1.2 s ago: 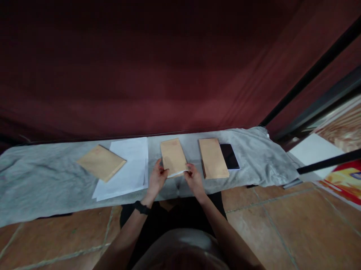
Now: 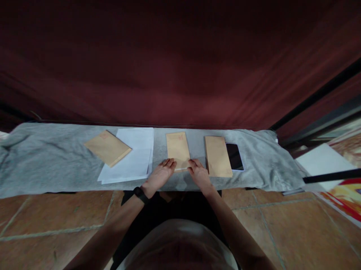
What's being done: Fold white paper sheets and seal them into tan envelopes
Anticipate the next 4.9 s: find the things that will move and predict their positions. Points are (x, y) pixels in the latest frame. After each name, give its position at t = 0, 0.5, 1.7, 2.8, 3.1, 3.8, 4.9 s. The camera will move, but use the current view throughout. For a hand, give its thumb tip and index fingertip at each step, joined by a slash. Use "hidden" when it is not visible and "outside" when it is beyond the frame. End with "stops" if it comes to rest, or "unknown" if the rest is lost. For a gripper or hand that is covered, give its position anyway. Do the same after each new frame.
left hand: (171, 170)/(178, 165) (180, 161)/(183, 154) (185, 174)/(188, 164) (179, 173)/(184, 169) (177, 173)/(184, 169) (178, 173)/(184, 169) (176, 172)/(182, 166)
right hand: (190, 169)/(187, 163) (192, 167)/(187, 163) (191, 166)/(186, 162) (180, 151)/(180, 142) (184, 162)/(182, 152) (182, 150)/(181, 143) (182, 179)/(180, 170)

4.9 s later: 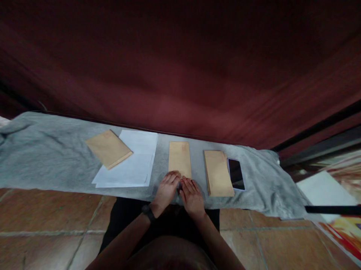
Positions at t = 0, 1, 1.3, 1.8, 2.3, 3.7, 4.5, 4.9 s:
left hand: (176, 184)/(182, 178) (189, 165)/(190, 156) (191, 160)/(190, 152) (183, 179)/(188, 168) (171, 178)/(172, 166) (182, 190)/(185, 179) (180, 191)/(184, 180) (175, 191)/(176, 179)
right hand: (181, 192)/(180, 182) (187, 188)/(187, 177) (186, 188)/(188, 177) (187, 188)/(187, 178) (187, 188)/(189, 178) (193, 168)/(197, 160) (184, 174)/(186, 164) (185, 188)/(187, 175)

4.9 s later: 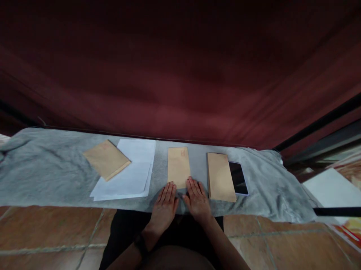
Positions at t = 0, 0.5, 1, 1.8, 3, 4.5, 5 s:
left hand: (176, 199)/(176, 187) (172, 186)/(170, 175) (174, 185)/(172, 178) unknown
right hand: (185, 195)/(187, 181) (186, 194)/(188, 181) (185, 192)/(185, 179) (182, 190)/(177, 193) (187, 197)/(183, 186) (183, 173)/(182, 164) (182, 164)/(183, 155)

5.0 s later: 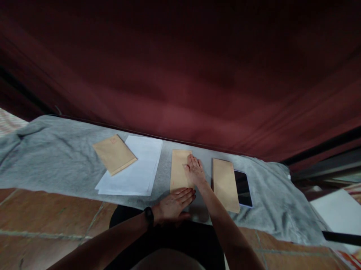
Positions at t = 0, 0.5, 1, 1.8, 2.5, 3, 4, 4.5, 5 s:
tan envelope: (182, 170) (182, 171) (182, 171) (182, 170) (182, 170) (184, 170) (181, 172) (182, 172) (187, 155)
left hand: (190, 218)/(195, 199) (190, 217)/(194, 199) (189, 208)/(191, 201) (193, 176)/(193, 165) (192, 181)/(194, 171) (189, 212)/(192, 193) (190, 208)/(192, 193) (187, 194)/(198, 182) (186, 175)/(187, 175)
right hand: (186, 166)/(189, 157) (188, 176)/(189, 166) (191, 191)/(189, 180) (191, 204)/(189, 191) (193, 204)/(189, 192) (195, 199)/(190, 189) (192, 175)/(190, 169) (195, 180)/(191, 179) (206, 181)/(200, 176)

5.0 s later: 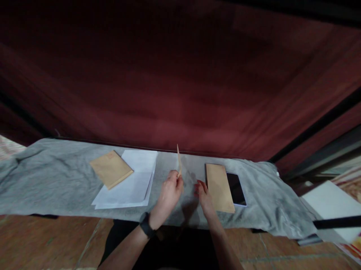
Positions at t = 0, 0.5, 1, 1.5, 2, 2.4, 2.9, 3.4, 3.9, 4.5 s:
tan envelope: (179, 161) (181, 181) (179, 181) (179, 180) (179, 180) stops
left hand: (179, 180)/(181, 180) (177, 196)/(172, 202) (172, 205)/(173, 209) (179, 212)/(183, 199) (187, 180)/(188, 171) (189, 180)/(189, 171) (190, 192)/(191, 184) (185, 224)/(187, 206) (175, 210)/(183, 201) (174, 210)/(182, 201)
right hand: (199, 185)/(194, 181) (190, 196)/(191, 186) (192, 195)/(190, 189) (187, 205)/(183, 196) (184, 211)/(182, 199) (184, 211)/(182, 199) (189, 213)/(184, 202) (187, 200)/(184, 190) (183, 179)/(185, 170) (184, 185)/(184, 177)

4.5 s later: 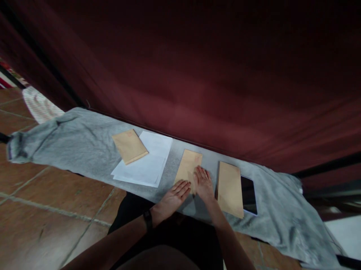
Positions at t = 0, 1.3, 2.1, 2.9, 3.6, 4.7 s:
left hand: (182, 198)/(191, 192) (194, 213)/(196, 198) (190, 208)/(193, 197) (197, 182)/(199, 171) (201, 175)/(203, 166) (188, 187)/(192, 175)
right hand: (195, 177)/(195, 169) (196, 181)/(196, 172) (191, 197)/(192, 185) (192, 203)/(189, 192) stops

